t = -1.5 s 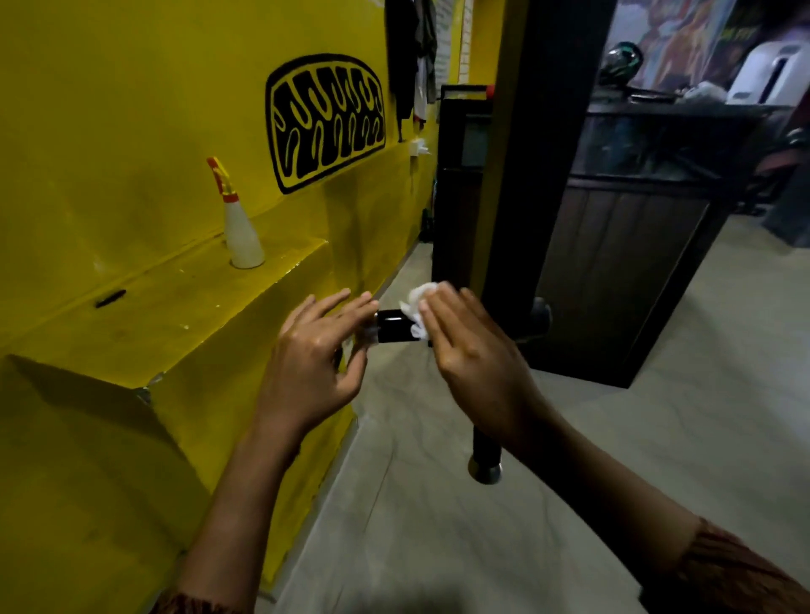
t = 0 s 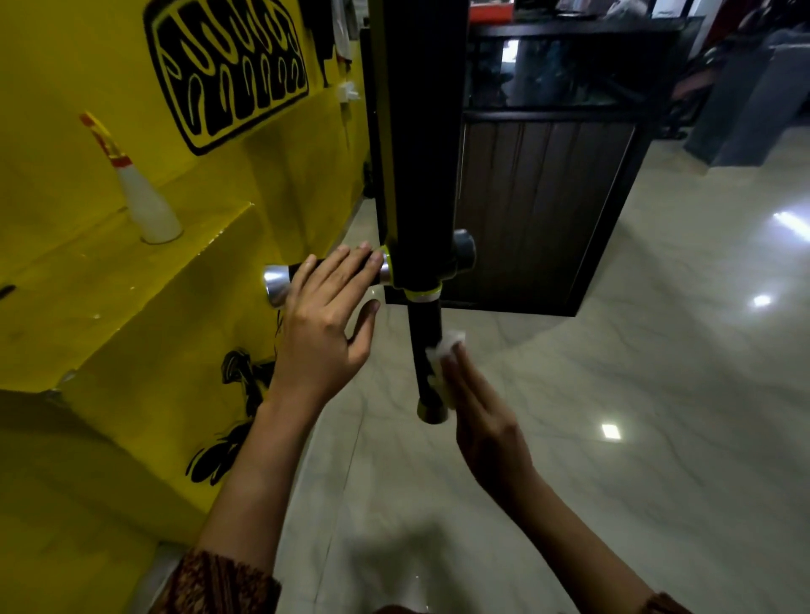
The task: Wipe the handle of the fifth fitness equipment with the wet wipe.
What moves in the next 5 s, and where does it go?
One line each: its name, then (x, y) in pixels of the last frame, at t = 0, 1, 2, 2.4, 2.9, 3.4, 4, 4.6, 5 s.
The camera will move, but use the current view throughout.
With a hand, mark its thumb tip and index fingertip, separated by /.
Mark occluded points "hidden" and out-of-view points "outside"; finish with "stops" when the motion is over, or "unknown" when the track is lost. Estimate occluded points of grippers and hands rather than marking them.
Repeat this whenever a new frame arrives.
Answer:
white wet wipe: (443, 360) (420, 369) (430, 337) (434, 325) (432, 323) (400, 333) (453, 310) (433, 324) (429, 406)
left hand: (371, 293)/(370, 246) (364, 301)/(337, 250) (352, 278)/(334, 245) stops
right hand: (453, 385)/(451, 348) (429, 400)/(421, 364) (429, 416)/(410, 392) (424, 354)/(446, 310) (433, 341)/(454, 300) (424, 361)/(407, 319) (453, 314)/(453, 295) (436, 327)/(436, 306) (438, 441)/(435, 401)

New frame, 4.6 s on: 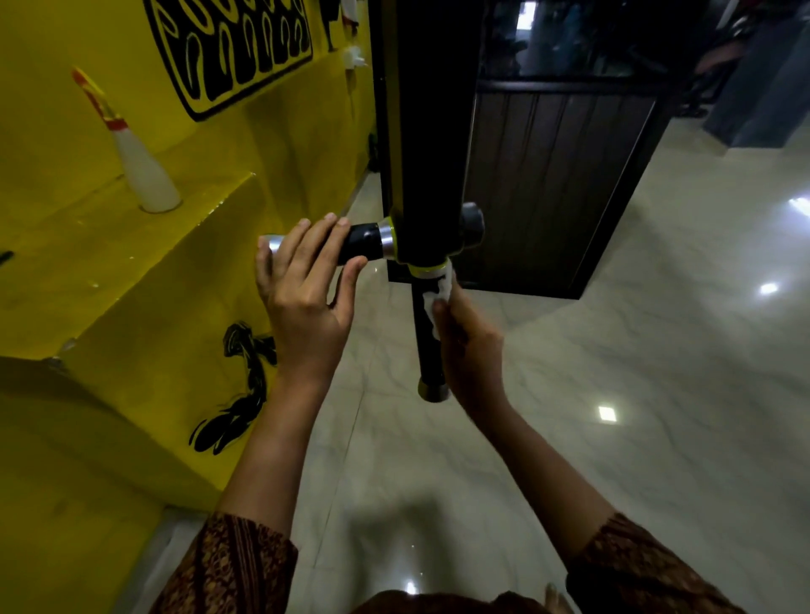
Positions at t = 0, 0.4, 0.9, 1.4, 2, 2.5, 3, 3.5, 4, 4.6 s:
white wet wipe: (438, 300) (431, 383) (417, 400) (412, 361) (440, 344) (430, 297) (441, 283) (443, 364) (423, 327) (443, 357)
left hand: (352, 248)/(331, 216) (353, 247)/(332, 215) (351, 250)/(331, 216) (350, 251)/(332, 215) (412, 281)/(381, 237) (460, 311)/(429, 281) (464, 310)/(421, 286) (461, 321)/(421, 305) (479, 290)/(433, 296) (464, 305)/(433, 302)
right hand: (440, 304)/(441, 282) (438, 419)/(437, 379) (424, 416)/(411, 396) (428, 392)/(414, 373) (449, 371)/(443, 333) (442, 312)/(419, 303) (447, 291)/(429, 286) (451, 364)/(434, 361) (444, 336)/(437, 344) (453, 360)/(440, 357)

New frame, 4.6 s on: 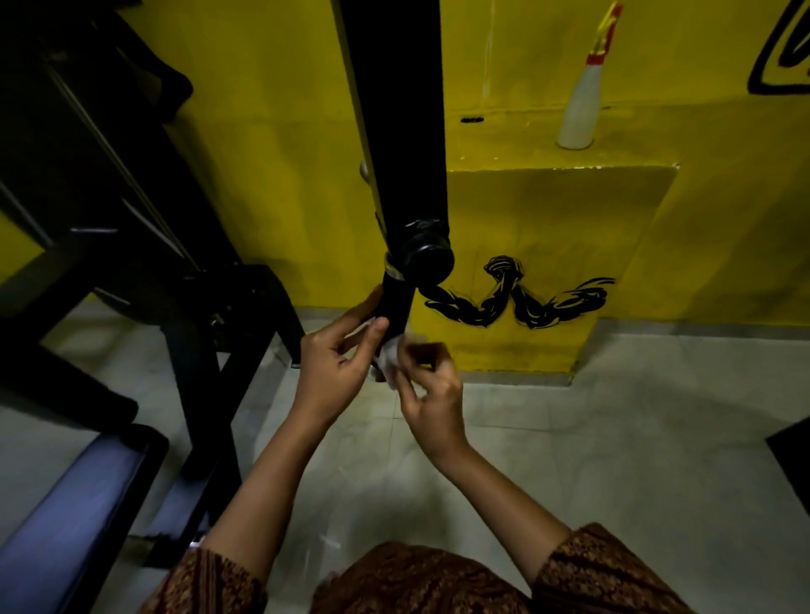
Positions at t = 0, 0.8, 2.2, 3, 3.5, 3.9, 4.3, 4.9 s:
white wet wipe: (394, 357) (385, 327) (385, 319) (366, 308) (364, 331) (358, 358) (407, 310) (414, 304)
left hand: (386, 319)/(367, 281) (363, 380)/(368, 350) (373, 229)/(403, 187) stops
right hand: (396, 370)/(393, 354) (400, 352)/(389, 328) (383, 347)/(381, 318) (354, 339)/(352, 317) (362, 352)/(367, 327) (356, 399)/(358, 370) (390, 331)/(421, 309) (394, 317)/(429, 303)

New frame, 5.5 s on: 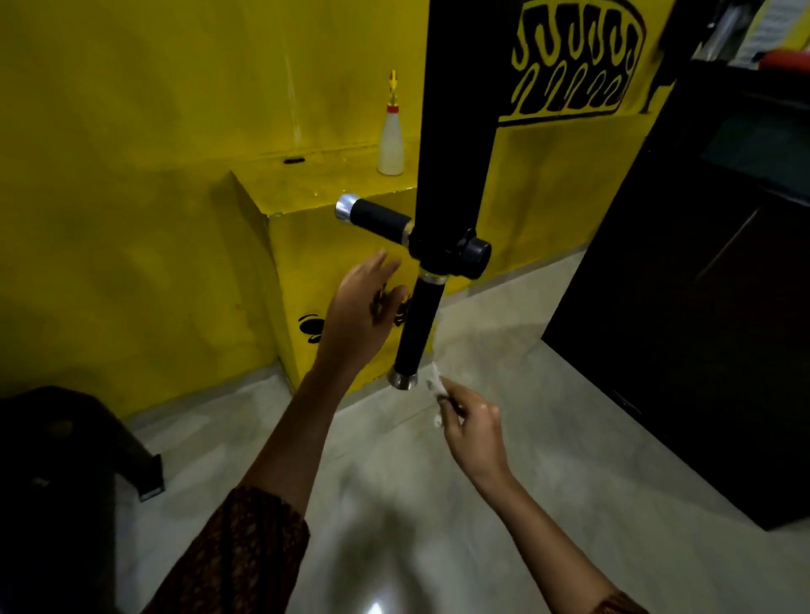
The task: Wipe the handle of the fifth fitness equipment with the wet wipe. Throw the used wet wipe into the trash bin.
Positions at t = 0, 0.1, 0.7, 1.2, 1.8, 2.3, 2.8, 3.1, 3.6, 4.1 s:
white wet wipe: (438, 387) (449, 379) outside hidden hidden hidden hidden hidden hidden hidden
left hand: (406, 296)/(391, 272) (386, 339)/(375, 318) outside unknown
right hand: (446, 397)/(437, 378) (456, 390)/(448, 380) outside unknown

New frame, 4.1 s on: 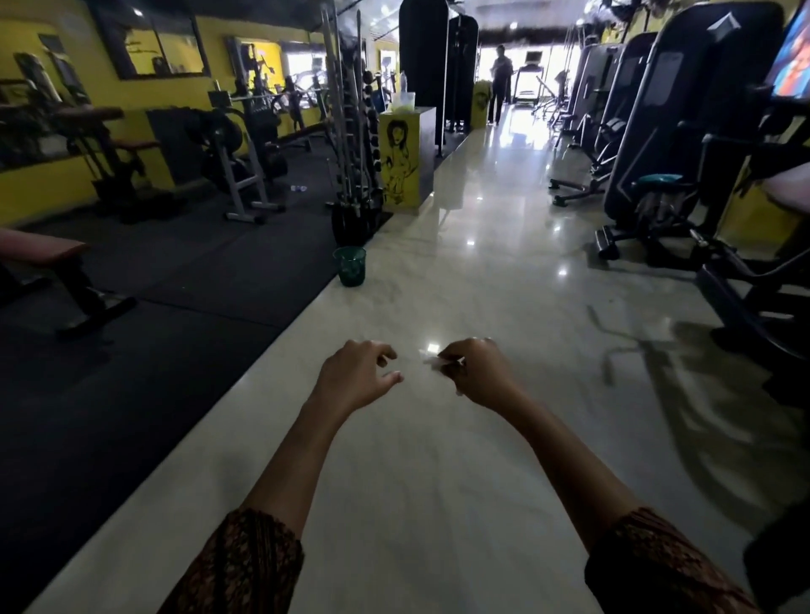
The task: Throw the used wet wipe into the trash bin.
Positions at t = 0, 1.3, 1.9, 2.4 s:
white wet wipe: (435, 362) (416, 187) (397, 167) (369, 174)
left hand: (408, 373)/(398, 354) (406, 185)/(402, 183) (389, 168)/(385, 168) (363, 172)/(359, 173)
right hand: (443, 368)/(439, 371) (418, 186)/(418, 189) (399, 166)/(399, 169) (371, 173)/(372, 175)

